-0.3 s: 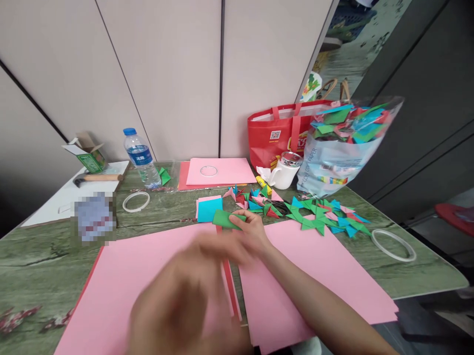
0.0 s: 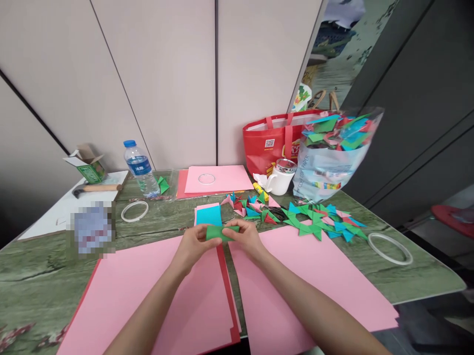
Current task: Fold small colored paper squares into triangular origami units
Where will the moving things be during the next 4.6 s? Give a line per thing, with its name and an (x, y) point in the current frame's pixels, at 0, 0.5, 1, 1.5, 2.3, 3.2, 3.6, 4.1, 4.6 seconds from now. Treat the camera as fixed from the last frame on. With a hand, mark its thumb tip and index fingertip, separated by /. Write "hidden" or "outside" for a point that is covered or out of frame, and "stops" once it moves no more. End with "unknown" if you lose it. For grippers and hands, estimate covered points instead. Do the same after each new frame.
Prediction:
green paper square: (221, 233) (219, 235) (220, 235) (222, 229) (216, 229) (218, 233) (214, 229) (214, 219) (224, 234)
left hand: (225, 239)/(220, 228) (225, 240)/(219, 238) (223, 241)/(227, 234) (219, 239)/(220, 230) (213, 235)/(213, 223) (218, 242)/(218, 226) (211, 239)/(213, 221) (208, 232)/(202, 208) (225, 247)/(214, 213)
right hand: (224, 231)/(225, 229) (222, 233)/(223, 231) (223, 232)/(225, 225) (221, 239)/(220, 230) (225, 233)/(222, 229) (219, 241)/(221, 227) (226, 234)/(223, 222) (226, 226)/(222, 223) (221, 234)/(219, 229)

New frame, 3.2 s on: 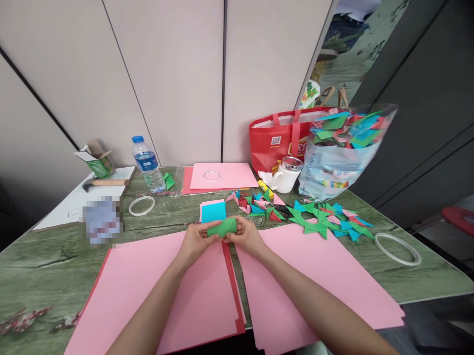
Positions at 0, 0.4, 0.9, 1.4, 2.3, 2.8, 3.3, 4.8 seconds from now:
green paper square: (223, 228) (219, 224) (219, 214) (229, 228) (228, 227) (221, 234) (217, 227) (223, 228)
left hand: (224, 236)/(223, 221) (217, 233)/(218, 216) (213, 226)/(208, 203) (230, 241)/(219, 208) (225, 238)/(221, 212) (218, 230)/(220, 227) (214, 226)/(215, 219) (222, 228)/(222, 225)
right hand: (224, 236)/(226, 222) (231, 229)/(228, 217) (231, 221)/(227, 218) (226, 228)/(224, 224) (227, 230)/(223, 222) (229, 233)/(225, 226) (225, 243)/(221, 232) (228, 229)/(227, 222)

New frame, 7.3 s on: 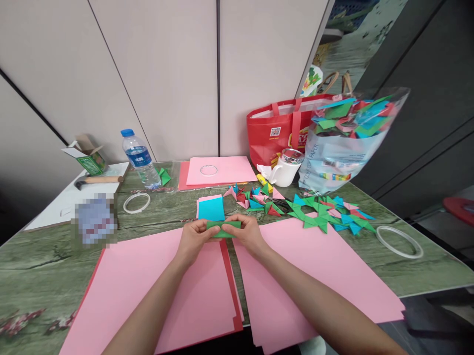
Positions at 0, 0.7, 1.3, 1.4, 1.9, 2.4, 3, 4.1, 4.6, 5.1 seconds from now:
green paper square: (223, 229) (222, 228) (224, 227) (224, 226) (225, 229) (224, 223) (222, 223) (220, 225) (217, 223) (216, 219)
left hand: (221, 229)/(220, 227) (226, 235)/(224, 229) (225, 234)/(226, 221) (224, 234)/(222, 209) (225, 235)/(229, 231) (221, 230)/(225, 228) (218, 230)/(221, 223) (219, 233)/(220, 224) (215, 231)/(216, 222) (211, 226)/(215, 217)
right hand: (224, 226)/(225, 225) (224, 226)/(225, 225) (226, 224)/(227, 222) (226, 224)/(227, 222) (224, 225)/(226, 224) (224, 232)/(225, 212) (224, 232)/(225, 215) (221, 235)/(223, 223) (222, 232)/(224, 224) (227, 225)/(225, 219)

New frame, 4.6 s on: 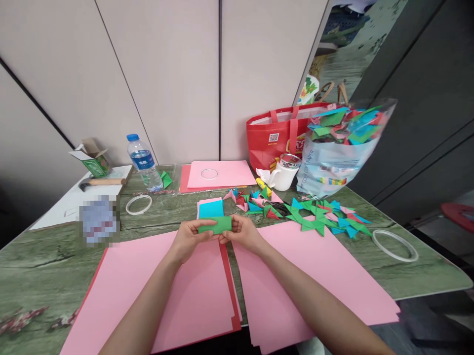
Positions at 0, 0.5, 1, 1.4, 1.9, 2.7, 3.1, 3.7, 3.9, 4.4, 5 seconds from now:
green paper square: (217, 225) (216, 221) (220, 229) (226, 234) (222, 219) (224, 227) (222, 225) (223, 221) stops
left hand: (215, 232)/(216, 223) (212, 227)/(215, 218) (220, 233)/(215, 205) (218, 231)/(214, 210) (213, 222)/(211, 210) (213, 222)/(211, 208) (207, 219)/(212, 210) (224, 239)/(228, 234) (222, 236)/(223, 229) (220, 229)/(209, 205) (219, 229)/(218, 224)
right hand: (222, 233)/(223, 226) (227, 227)/(225, 221) (225, 226)/(224, 219) (228, 218)/(224, 228) (226, 224)/(228, 222) (231, 216)/(228, 213) (227, 225)/(227, 212) (227, 225)/(227, 211) (227, 225)/(226, 212) (220, 236)/(222, 215) (222, 235)/(221, 220)

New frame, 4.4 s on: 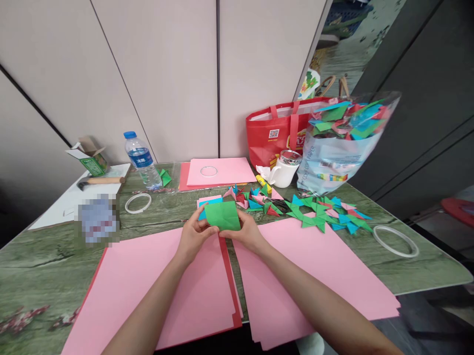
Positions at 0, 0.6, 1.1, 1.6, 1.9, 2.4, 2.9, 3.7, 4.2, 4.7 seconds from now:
left hand: (220, 227)/(209, 203) (218, 227)/(217, 222) (219, 226)/(219, 220) (218, 225)/(218, 221) (217, 226)/(219, 220) (217, 225)/(217, 222) (220, 228)/(220, 227) (217, 225)/(217, 224) (214, 223)/(211, 216) (215, 223)/(217, 214)
right hand: (220, 234)/(221, 213) (222, 233)/(221, 217) (221, 233)/(221, 218) (220, 232)/(220, 229) (220, 231)/(222, 229) (220, 230)/(223, 230) (219, 232)/(219, 224) (223, 238)/(221, 227) (225, 222)/(229, 216) (229, 223)/(221, 219)

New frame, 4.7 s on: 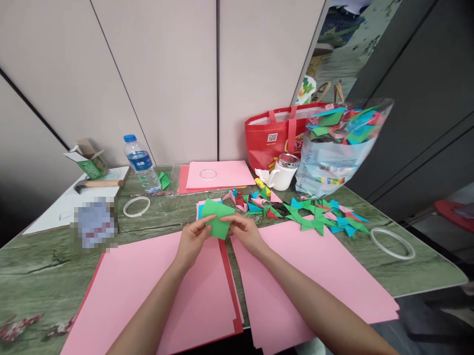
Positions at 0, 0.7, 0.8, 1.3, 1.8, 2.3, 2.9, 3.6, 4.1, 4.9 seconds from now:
green paper square: (218, 217) (220, 215) (221, 215) (222, 216) (222, 216) (222, 216) (221, 216) (217, 214) (220, 216) (225, 226)
left hand: (216, 226)/(217, 217) (218, 228)/(216, 214) (219, 230)/(217, 214) (223, 234)/(216, 213) (224, 234)/(217, 214) (223, 233)/(216, 216) (222, 232)/(215, 215) (219, 230)/(211, 212) (221, 233)/(216, 214) (219, 235)/(216, 214)
right hand: (229, 226)/(221, 222) (222, 229)/(232, 224) (222, 228)/(235, 222) (224, 227)/(227, 217) (223, 229)/(225, 221) (223, 229)/(225, 221) (226, 226)/(228, 223) (227, 225)/(226, 219) (226, 231)/(225, 217) (230, 226)/(231, 221)

